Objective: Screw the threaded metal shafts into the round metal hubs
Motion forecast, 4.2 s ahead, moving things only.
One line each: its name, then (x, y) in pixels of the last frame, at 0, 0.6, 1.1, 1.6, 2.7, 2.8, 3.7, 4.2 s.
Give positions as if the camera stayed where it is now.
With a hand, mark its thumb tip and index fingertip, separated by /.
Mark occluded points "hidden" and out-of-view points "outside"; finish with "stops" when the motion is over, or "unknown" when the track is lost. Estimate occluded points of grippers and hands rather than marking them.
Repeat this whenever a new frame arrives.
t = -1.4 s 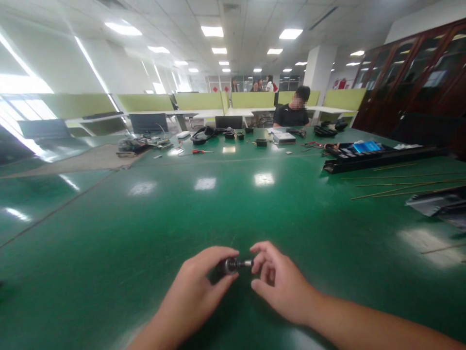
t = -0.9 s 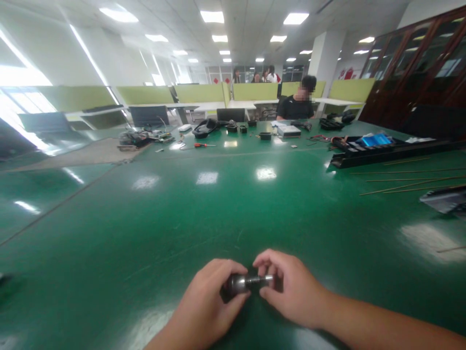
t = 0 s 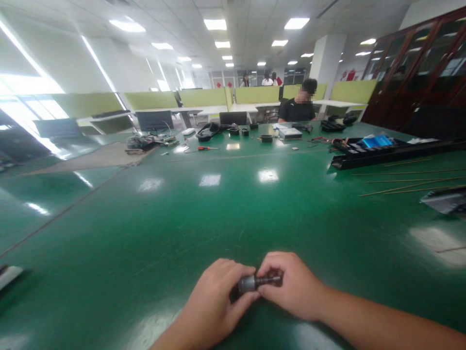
round metal hub with threaded shaft: (254, 283) (254, 284) (252, 285) (251, 284) (247, 283) (247, 282) (242, 278) (241, 276)
left hand: (253, 294)/(256, 280) (253, 293)/(254, 279) (251, 294)/(253, 279) (250, 292)/(252, 278) (247, 292)/(250, 277) (247, 291)/(250, 276) (242, 287)/(247, 271) (240, 286)/(245, 270)

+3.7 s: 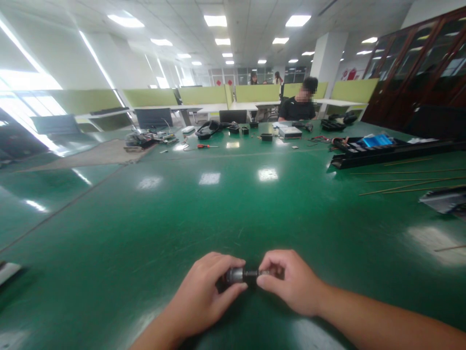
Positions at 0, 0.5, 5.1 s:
right hand: (259, 282)/(262, 283) (259, 281)/(262, 283) (246, 310)/(244, 309)

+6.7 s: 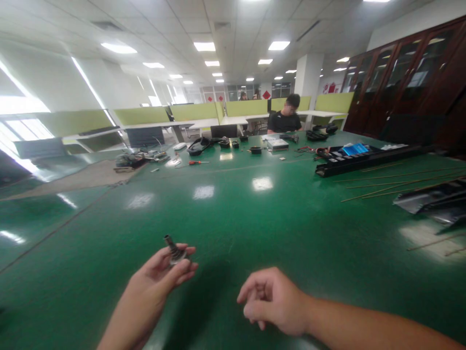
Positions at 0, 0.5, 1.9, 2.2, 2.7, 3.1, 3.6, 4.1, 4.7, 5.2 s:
round metal hub with threaded shaft: (175, 253) (229, 285) (245, 298) (243, 295) (243, 295) (245, 296) (242, 297) stops
left hand: (190, 256)/(186, 248) (228, 295)/(233, 278) (246, 309)/(250, 290) (243, 301)/(249, 284) (243, 303)/(249, 283) (244, 305)/(249, 286) (241, 306)/(247, 284) stops
right hand: (237, 318)/(237, 306) (251, 301)/(244, 267) (256, 308)/(252, 305) (253, 307)/(250, 302) (251, 305)/(249, 300) (253, 305)/(251, 302) stops

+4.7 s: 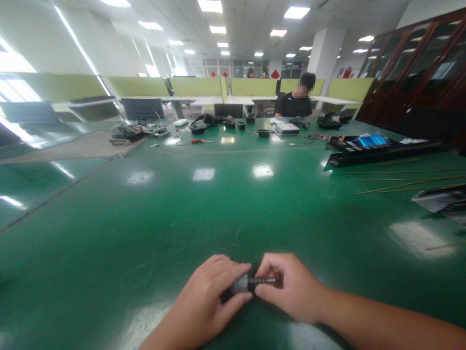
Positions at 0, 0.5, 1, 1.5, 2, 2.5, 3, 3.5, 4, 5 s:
round metal hub with threaded shaft: (248, 283) (247, 283) (247, 283) (245, 283) (243, 282) (242, 282) (241, 282) (240, 281) stops
left hand: (247, 292)/(254, 271) (247, 293)/(254, 271) (247, 293)/(253, 271) (245, 293)/(253, 271) (243, 292)/(251, 270) (241, 290)/(249, 270) (240, 291)/(250, 271) (238, 289)/(248, 270) stops

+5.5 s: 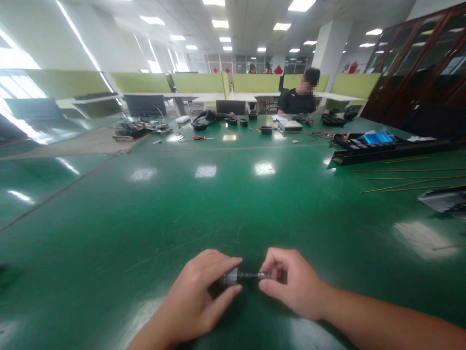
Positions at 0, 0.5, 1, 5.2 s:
round metal hub with threaded shaft: (237, 276) (236, 274) (214, 246) hidden
left hand: (235, 284)/(246, 265) (233, 283)/(244, 263) (220, 253)/(216, 241) unknown
right hand: (261, 285)/(263, 280) (261, 283)/(264, 278) (263, 278)/(268, 273) (253, 306)/(247, 290)

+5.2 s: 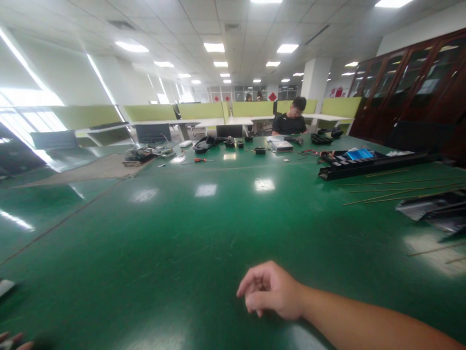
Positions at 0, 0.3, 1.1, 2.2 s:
right hand: (241, 310)/(237, 299) (244, 296)/(246, 290) (256, 297)/(248, 283) (251, 302)/(248, 296)

